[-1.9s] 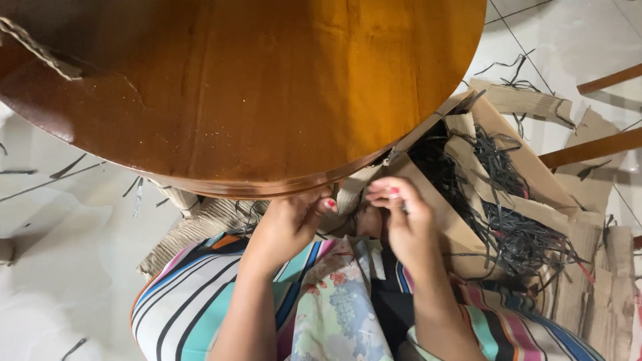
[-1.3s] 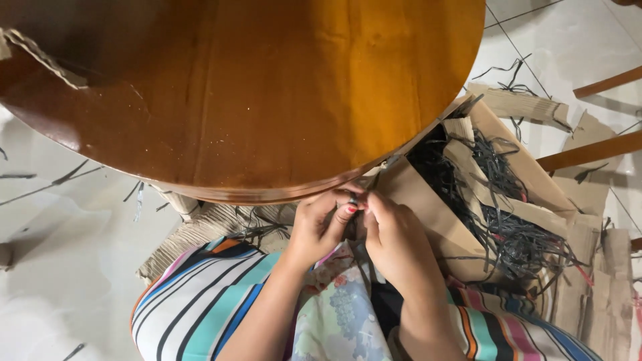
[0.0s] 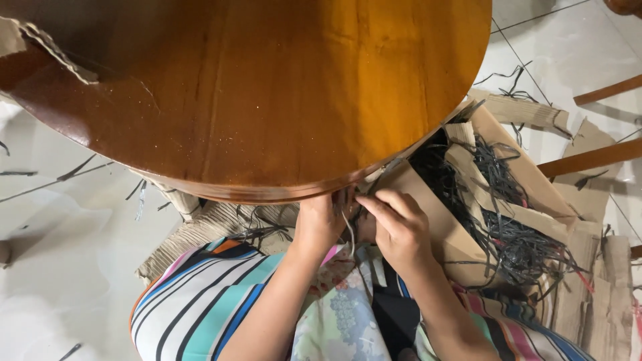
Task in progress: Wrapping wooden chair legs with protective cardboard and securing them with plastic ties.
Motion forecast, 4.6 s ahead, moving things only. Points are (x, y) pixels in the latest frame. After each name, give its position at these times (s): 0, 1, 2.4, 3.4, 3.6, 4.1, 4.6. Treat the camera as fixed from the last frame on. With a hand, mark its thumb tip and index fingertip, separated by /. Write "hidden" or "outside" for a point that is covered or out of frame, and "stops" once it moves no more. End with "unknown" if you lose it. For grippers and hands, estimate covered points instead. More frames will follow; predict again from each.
black plastic tie: (353, 206) (363, 205) (363, 197) (399, 189) (406, 192) (384, 192) (381, 190)
left hand: (362, 187)/(354, 178) (312, 195)/(325, 206) (313, 194)/(316, 184) (381, 184)/(387, 185) (379, 190)/(388, 189) (378, 187)/(384, 183) (375, 192)/(376, 189)
right hand: (378, 200)/(356, 199) (373, 200)/(382, 203) (373, 176)/(380, 181) (388, 204)/(400, 208) (383, 203)/(394, 212) (393, 187)/(391, 189) (390, 193)/(386, 182)

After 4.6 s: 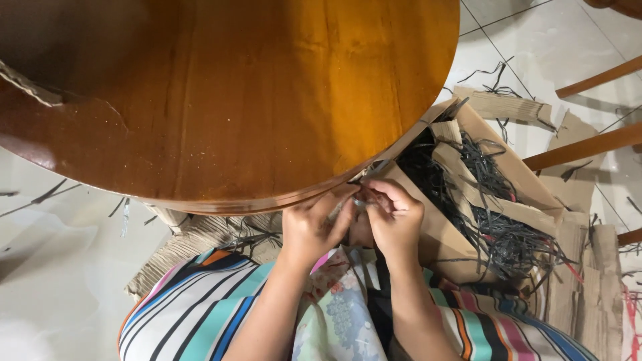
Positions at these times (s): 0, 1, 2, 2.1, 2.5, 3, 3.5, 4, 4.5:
black plastic tie: (358, 196) (350, 190) (355, 181) (358, 179) (360, 179) stops
black plastic tie: hidden hidden hidden hidden (297, 224) (298, 230) (357, 220) (375, 195) (349, 204)
left hand: (350, 200)/(351, 196) (349, 201)/(352, 196) (308, 210)/(314, 207) (298, 223)/(308, 220) (335, 277)/(324, 269) (328, 276)/(321, 269) (308, 251)/(297, 235) (306, 230)/(294, 209) (301, 213)/(289, 196)
right hand: (368, 198)/(363, 188) (360, 191)/(352, 195) (367, 186)/(374, 185) (367, 197)/(376, 196) (301, 224)/(305, 222) (299, 217)/(308, 211) (403, 239)/(406, 246) (413, 207)/(414, 203) (426, 185)/(423, 178)

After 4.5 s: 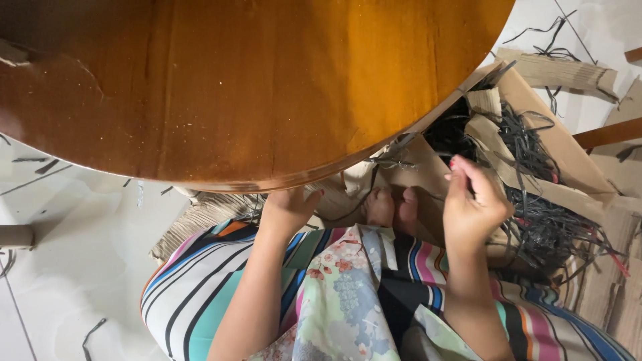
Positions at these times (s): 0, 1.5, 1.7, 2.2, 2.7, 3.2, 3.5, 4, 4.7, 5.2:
black plastic tie: (371, 186) (363, 188) (356, 190) (352, 211) (348, 199) (352, 198) (353, 193) (342, 197) (340, 201) (347, 204)
left hand: (320, 196)/(308, 178) (310, 194)/(308, 196) (331, 215)/(324, 214) (346, 206)/(358, 199) (344, 205)/(340, 193) (347, 190)/(346, 181) (345, 193)/(340, 192) (328, 212)/(327, 200) (334, 197)/(346, 196) (307, 191)/(318, 190)
right hand: (458, 164)/(455, 157) (378, 168)/(379, 173) (363, 195)/(360, 189) (350, 220)/(350, 218) (356, 204)/(348, 206) (360, 205)/(345, 208) (355, 207)/(345, 203) (352, 211)/(345, 209) (349, 207)/(344, 203) (357, 200)/(352, 195)

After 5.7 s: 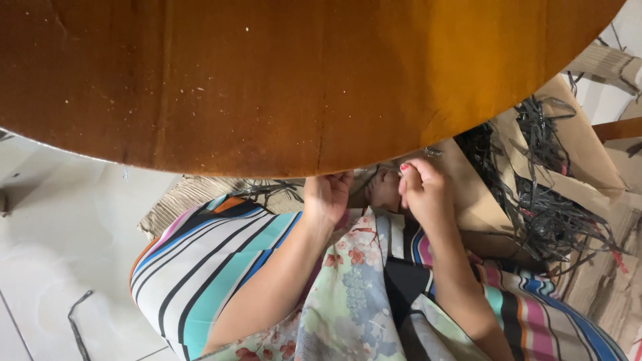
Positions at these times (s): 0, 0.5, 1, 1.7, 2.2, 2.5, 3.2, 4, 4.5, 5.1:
black plastic tie: (376, 175) (367, 190) (368, 194) (377, 177) (374, 167) (370, 174) (372, 170) (375, 168) (361, 161) (362, 161)
left hand: (318, 154)/(324, 158) (328, 155)/(329, 156) (330, 158)/(334, 155) (378, 162)/(358, 152) (366, 162)/(364, 158) (361, 160)/(360, 158) (367, 167)/(366, 163) (362, 167)/(365, 165) stops
right hand: (407, 168)/(399, 178) (377, 191)/(384, 199) (388, 176)/(393, 185) (392, 174)/(391, 185) (351, 188)/(357, 195) (389, 168)/(378, 172) (384, 169)/(383, 168) (374, 172)/(376, 163) (362, 163)/(367, 161) (364, 163)/(364, 160)

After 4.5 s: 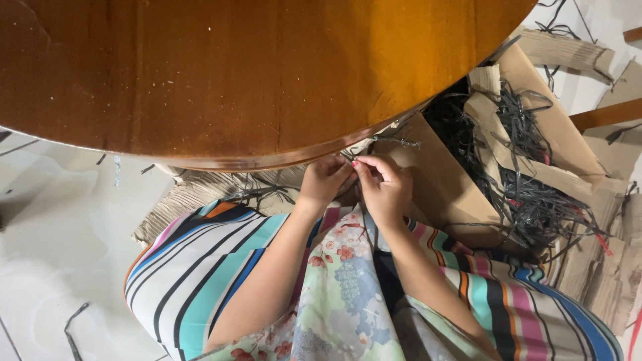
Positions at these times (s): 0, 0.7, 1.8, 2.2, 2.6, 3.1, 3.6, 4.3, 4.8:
black plastic tie: (351, 160) (351, 161) (347, 160) (353, 160) (354, 165) (352, 164) (282, 82) stops
left hand: (351, 167)/(352, 165) (352, 169)/(354, 168) (345, 171)/(345, 164) (346, 170)/(350, 163) (342, 174)/(348, 168) (334, 162)/(339, 161) (347, 202)/(353, 201) (361, 177)/(381, 176) (401, 146)/(419, 135)
right hand: (351, 162)/(355, 160) (353, 161)/(352, 158) (351, 166)/(361, 149) (363, 168)/(369, 153) (363, 169)/(373, 157) (376, 161)/(385, 161) (387, 218)/(388, 207) (406, 169)/(426, 146) (407, 160)/(412, 152)

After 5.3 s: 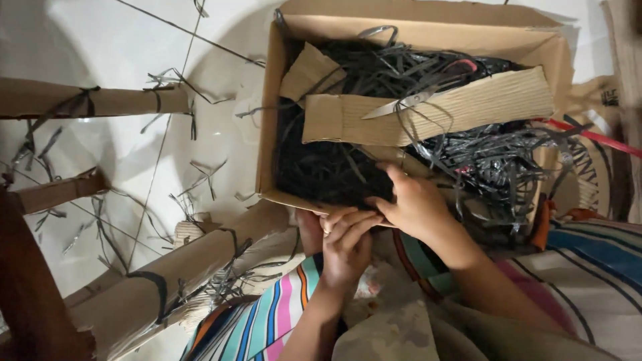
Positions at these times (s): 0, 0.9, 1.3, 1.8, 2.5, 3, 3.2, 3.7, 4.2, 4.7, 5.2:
round wooden chair: (25, 291) (25, 291) (25, 291) (25, 291) (25, 291) (25, 291) (25, 291) (25, 291) (97, 228) (55, 201) (15, 183)
black plastic tie: hidden (380, 352) outside outside outside outside outside (414, 352) (354, 326) (310, 336) outside
left hand: (367, 225)/(383, 219) outside/(377, 342) outside outside outside outside outside outside outside outside outside
right hand: (377, 206)/(383, 176) (404, 331)/(401, 328) outside outside outside outside/(326, 350) outside/(342, 347) (394, 358)/(375, 357) (336, 342)/(364, 323) outside/(345, 336) outside/(266, 359)

